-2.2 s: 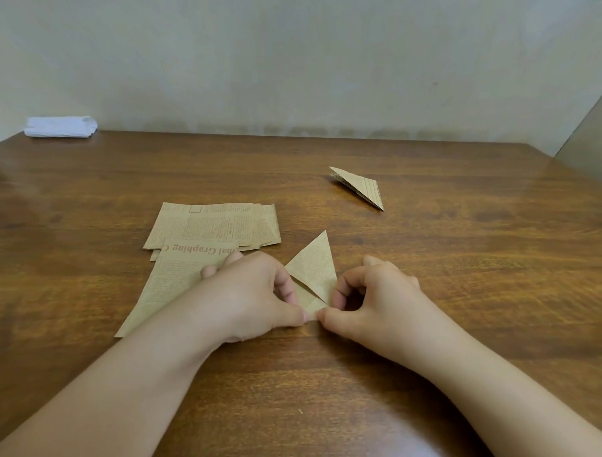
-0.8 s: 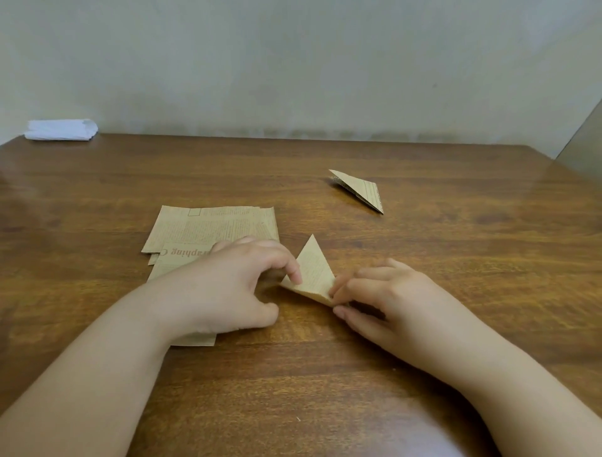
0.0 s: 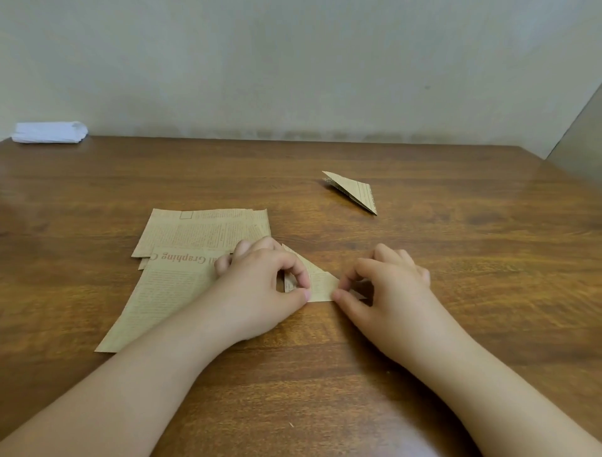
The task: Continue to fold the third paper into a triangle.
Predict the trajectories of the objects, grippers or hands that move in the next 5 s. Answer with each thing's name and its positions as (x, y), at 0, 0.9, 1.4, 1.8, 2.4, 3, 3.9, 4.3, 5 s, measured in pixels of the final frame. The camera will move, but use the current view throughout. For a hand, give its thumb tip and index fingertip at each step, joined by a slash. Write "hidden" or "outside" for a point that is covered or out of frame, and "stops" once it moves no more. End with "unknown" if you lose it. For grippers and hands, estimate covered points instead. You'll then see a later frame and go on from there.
brown printed paper triangle: (314, 282) (315, 284) (312, 281) (317, 283) (309, 283) (317, 289) (318, 294) (319, 296) (354, 185)
brown printed paper sheet: (165, 292) (165, 292) (165, 292) (165, 292) (165, 292) (165, 292) (165, 292) (165, 292) (160, 313)
left hand: (314, 285)/(310, 286) (302, 291)/(315, 288) (302, 278)/(290, 254) (303, 273)/(290, 248) (258, 240)/(275, 241) (322, 298)/(311, 300) (286, 314)/(299, 298) (285, 311)/(283, 288) (213, 275)/(200, 233)
right hand: (325, 284)/(334, 286) (359, 287)/(367, 300) (336, 288)/(347, 290) (335, 280)/(347, 264) (344, 297)/(331, 298) (312, 300)/(325, 306) (366, 297)/(373, 304) (347, 276)/(363, 283) (359, 193)/(365, 186)

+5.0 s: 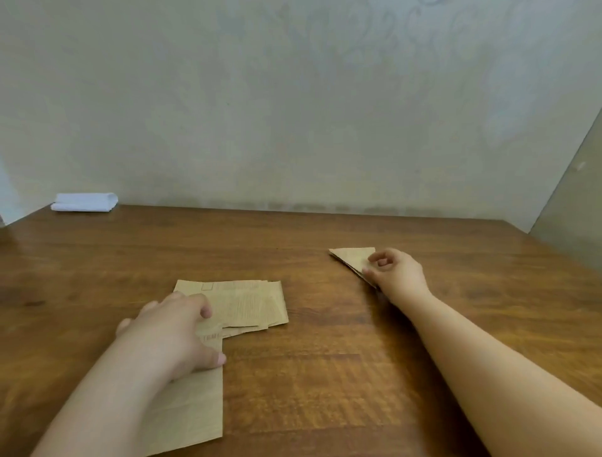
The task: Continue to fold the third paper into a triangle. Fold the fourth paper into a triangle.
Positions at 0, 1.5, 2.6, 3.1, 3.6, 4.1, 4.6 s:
brown printed paper sheet: (193, 394) (324, 329) (366, 295) (339, 289) (346, 296) (339, 292) (346, 321)
left hand: (231, 349)/(220, 306) (280, 320)/(277, 318) (323, 326)/(327, 304) (295, 310)/(313, 290) (310, 321)/(322, 294) (318, 312)/(302, 310) (318, 309)/(259, 237)
right hand: (362, 266)/(367, 260) (363, 315)/(368, 299) (375, 309)/(365, 308) (345, 331)/(344, 304) (355, 330)/(366, 320) (352, 308)/(368, 321) (355, 314)/(370, 335)

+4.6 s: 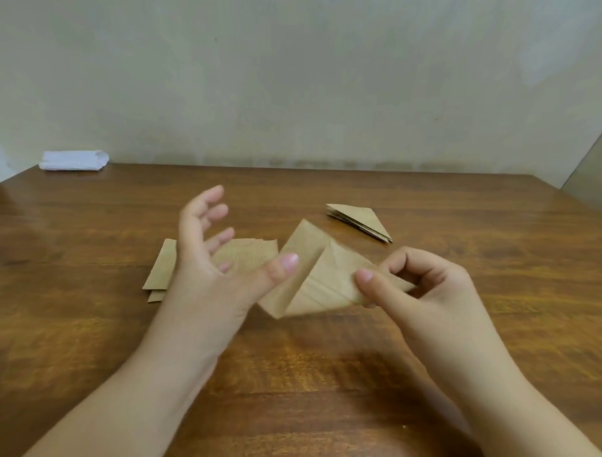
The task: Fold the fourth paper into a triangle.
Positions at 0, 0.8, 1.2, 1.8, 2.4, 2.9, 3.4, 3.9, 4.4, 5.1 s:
brown printed paper sheet: (320, 273) (299, 323) (303, 324) (304, 324) (302, 308) (298, 312) (300, 307) (301, 312) (298, 322) (310, 322)
left hand: (306, 265)/(238, 181) (322, 307)/(328, 265) (316, 293)/(317, 267) (310, 287)/(315, 277) (302, 279)/(309, 265) (302, 279)/(308, 264) (300, 279)/(305, 264) (303, 285)/(309, 267) (306, 287)/(309, 261) (315, 303)/(322, 274)
right hand: (353, 273)/(371, 296) (342, 302)/(352, 306) (334, 303)/(349, 302) (340, 304)/(358, 294) (360, 270)/(377, 240) (380, 256)/(370, 238) (361, 271)/(355, 286) (373, 269)/(364, 277) (364, 274)/(354, 284) (353, 291)/(350, 308)

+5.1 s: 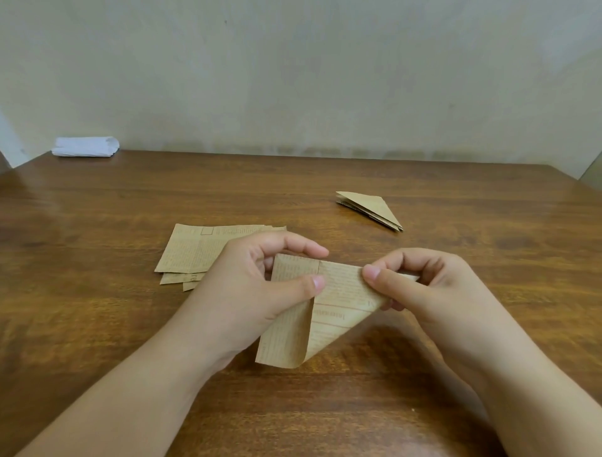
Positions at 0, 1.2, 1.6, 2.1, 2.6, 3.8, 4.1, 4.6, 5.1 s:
brown printed paper sheet: (322, 303) (313, 330) (314, 333) (326, 332) (330, 329) (342, 326) (338, 320) (338, 317) (326, 314)
left hand: (326, 286)/(335, 256) (324, 301)/(328, 268) (302, 289)/(329, 295) (331, 307)/(332, 299) (341, 307)/(324, 317) (338, 315)/(316, 322) (337, 304)/(337, 291) (354, 317)/(337, 286) (326, 318)/(318, 271)
right hand: (366, 273)/(361, 291) (338, 301)/(347, 316) (337, 303)/(342, 317) (334, 299)/(346, 311) (340, 326)/(335, 331) (396, 303)/(407, 320) (353, 331)/(363, 334) (346, 327)/(355, 334) (350, 324)/(357, 332)

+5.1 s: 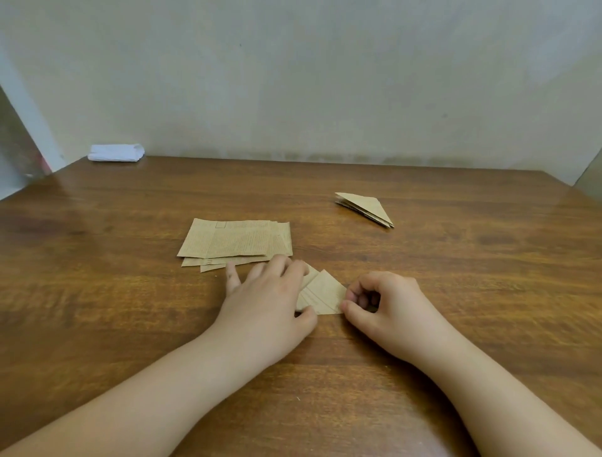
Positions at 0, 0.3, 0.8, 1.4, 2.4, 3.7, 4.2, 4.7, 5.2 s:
brown printed paper sheet: (318, 292) (304, 292) (320, 294) (310, 293) (309, 309) (323, 232) (325, 237) (324, 242) (325, 245)
left hand: (318, 295)/(313, 257) (288, 297)/(279, 264) (327, 298)/(320, 284) (296, 301)/(296, 282) (316, 267)/(319, 252) (316, 259)/(323, 241) (317, 255)/(304, 237) (316, 255)/(295, 211) (314, 261)/(305, 246)
right hand: (337, 300)/(343, 307) (336, 301)/(342, 310) (325, 301)/(343, 310) (361, 305)/(379, 315) (344, 292)/(340, 258) (355, 260)/(348, 262) (358, 261)/(353, 254) (358, 261)/(360, 250) (356, 261)/(351, 258)

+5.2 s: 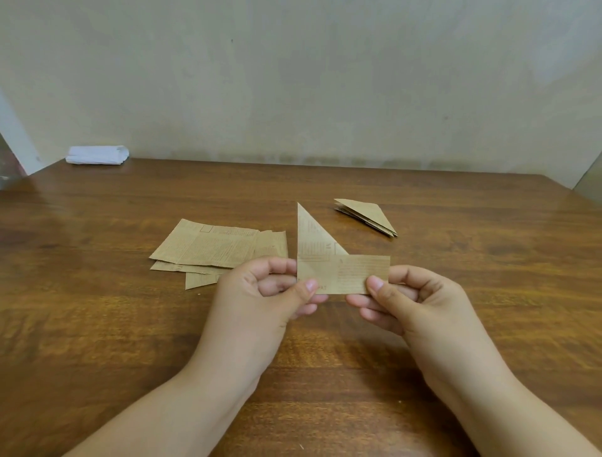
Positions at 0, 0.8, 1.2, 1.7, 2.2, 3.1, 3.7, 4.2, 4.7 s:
brown printed paper sheet: (329, 262) (335, 321) (326, 315) (337, 322) (338, 321) (345, 274) (326, 239) (313, 245) (335, 227)
left hand: (317, 280)/(307, 264) (334, 324)/(330, 323) (334, 324)/(327, 326) (329, 328)/(327, 328) (320, 330)/(332, 330) (346, 314)/(346, 244) (341, 294)/(350, 276) (327, 277)/(331, 280) (353, 307)/(360, 303)
right hand: (365, 281)/(359, 276) (342, 311)/(365, 295) (316, 329)/(328, 334) (365, 320)/(375, 332) (375, 323)/(387, 335) (363, 301)/(367, 296) (368, 295)/(358, 297) (343, 288)/(352, 268) (349, 280)/(356, 288)

